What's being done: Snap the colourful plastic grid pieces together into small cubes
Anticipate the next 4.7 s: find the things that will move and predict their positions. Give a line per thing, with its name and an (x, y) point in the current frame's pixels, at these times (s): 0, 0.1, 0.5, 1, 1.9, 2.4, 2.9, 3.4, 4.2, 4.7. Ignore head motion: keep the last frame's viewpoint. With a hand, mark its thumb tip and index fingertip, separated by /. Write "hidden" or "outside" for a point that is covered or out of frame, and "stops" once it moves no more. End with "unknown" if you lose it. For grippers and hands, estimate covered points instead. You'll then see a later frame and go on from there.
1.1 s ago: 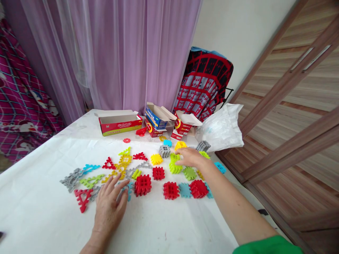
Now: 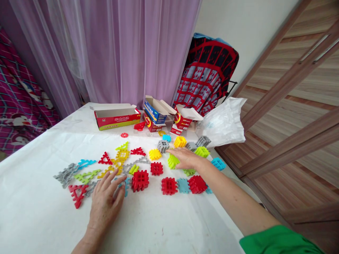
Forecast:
left hand: (122, 185)/(126, 178) (122, 185)/(126, 178) (122, 186)/(125, 178) (122, 185)/(126, 178) (152, 155)/(153, 150) (170, 143)/(169, 147) (172, 143)/(173, 150) (171, 141)/(174, 149) (106, 202)/(108, 194) (95, 200)/(103, 192)
right hand: (177, 167)/(166, 152) (177, 167)/(166, 152) (177, 166)/(166, 153) (176, 167)/(164, 153) (184, 160)/(180, 155) unknown

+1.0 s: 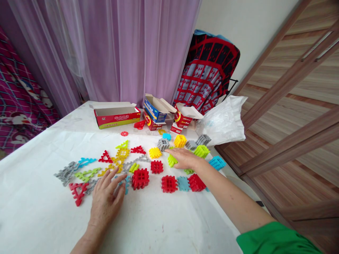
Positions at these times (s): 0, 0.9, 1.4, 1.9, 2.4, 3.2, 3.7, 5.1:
left hand: (123, 183)/(126, 176) (152, 153)/(153, 149) (170, 141)/(169, 146) (172, 141)/(173, 149) (172, 140)/(174, 148) (106, 200)/(108, 192) (95, 198)/(104, 190) (92, 198)/(102, 192)
right hand: (176, 165)/(164, 151) (184, 159)/(180, 153) unknown

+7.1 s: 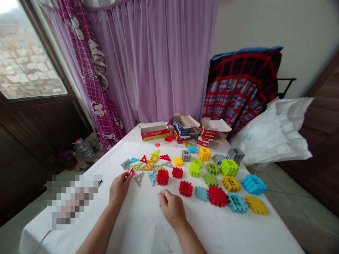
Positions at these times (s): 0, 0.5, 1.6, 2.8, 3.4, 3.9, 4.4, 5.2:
red triangular grid piece: (131, 173) (142, 160) (151, 161) (162, 160) (157, 160) (164, 154) (165, 154) (170, 152)
left hand: (130, 176)/(129, 174) (146, 161)/(144, 160) (151, 159)/(150, 160) (159, 159)/(159, 161) (155, 161)/(156, 161) (164, 153)/(165, 153) (165, 155)/(165, 155) (169, 153)/(168, 152)

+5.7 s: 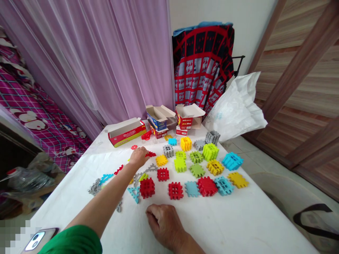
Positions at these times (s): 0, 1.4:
left hand: (149, 156)/(148, 155) (146, 145)/(145, 141)
right hand: (150, 214)/(147, 217) (171, 172)/(167, 174)

